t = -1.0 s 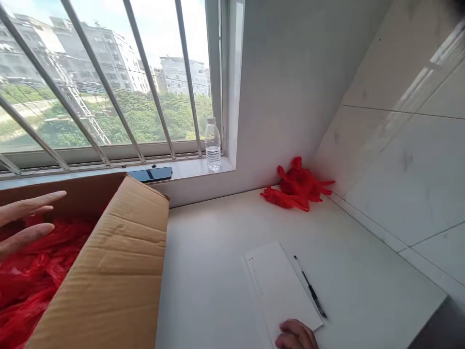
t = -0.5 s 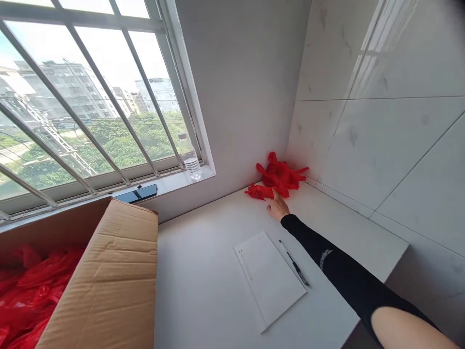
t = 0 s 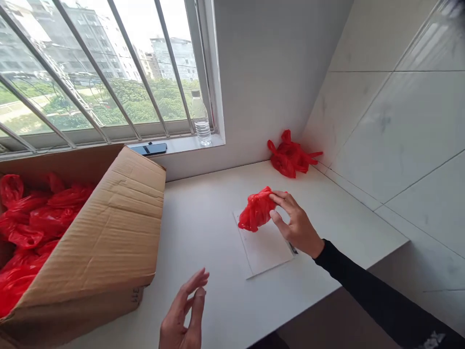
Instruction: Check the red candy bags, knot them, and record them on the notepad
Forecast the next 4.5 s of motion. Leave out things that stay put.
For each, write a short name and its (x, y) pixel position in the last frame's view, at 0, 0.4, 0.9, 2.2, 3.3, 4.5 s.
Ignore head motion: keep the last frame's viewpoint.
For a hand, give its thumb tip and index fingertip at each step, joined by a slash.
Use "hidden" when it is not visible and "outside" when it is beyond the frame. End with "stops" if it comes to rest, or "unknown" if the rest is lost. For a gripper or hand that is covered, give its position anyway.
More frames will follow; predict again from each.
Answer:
red plastic candy bag: (256, 210) (246, 303) (232, 317) (244, 321) (238, 321) (240, 320)
left hand: (208, 290)/(206, 272) (236, 302)/(241, 297) (225, 327)/(227, 317) (257, 343)/(262, 324) (230, 342)/(237, 338) (230, 337)/(235, 328)
right hand: (273, 214)/(267, 198) (263, 296)/(260, 285) (257, 312)/(254, 301) (259, 335)/(246, 330) (255, 328)/(254, 323) (263, 321)/(256, 295)

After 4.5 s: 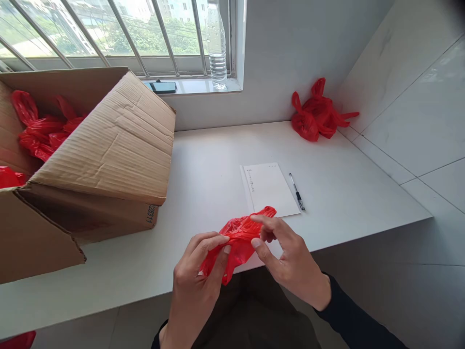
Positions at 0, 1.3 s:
red plastic candy bag: (235, 243) (244, 237)
left hand: (225, 250)/(231, 243) (195, 233)/(201, 228)
right hand: (258, 242)/(254, 222) (285, 217)/(283, 220)

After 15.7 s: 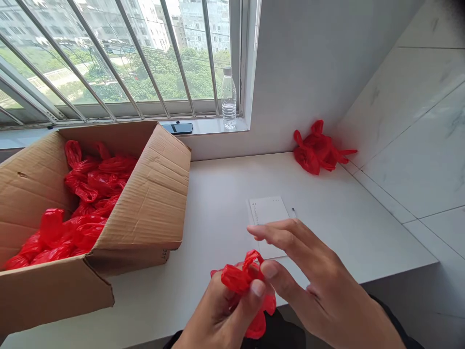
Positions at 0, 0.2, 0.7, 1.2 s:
red plastic candy bag: (251, 294) (247, 281) (249, 282) (250, 276)
left hand: (255, 282)/(261, 290) (243, 256)/(252, 276) (245, 273)/(254, 269) (234, 265)/(243, 237)
right hand: (259, 277)/(243, 243) (261, 263)/(254, 261) (256, 239)/(241, 242) (252, 245)/(246, 249)

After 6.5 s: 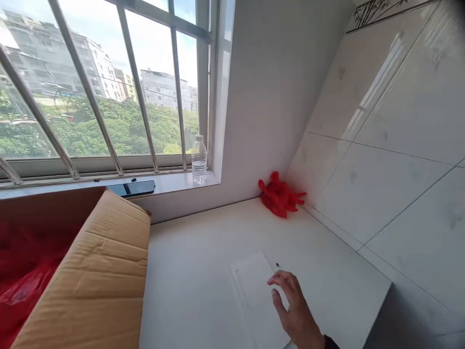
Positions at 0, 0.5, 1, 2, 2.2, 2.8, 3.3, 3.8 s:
red plastic candy bag: (273, 203) (273, 201) (295, 288) outside outside outside outside hidden
right hand: (274, 288)/(266, 284) (272, 209)/(274, 203) (301, 275)/(288, 254) outside outside outside outside outside

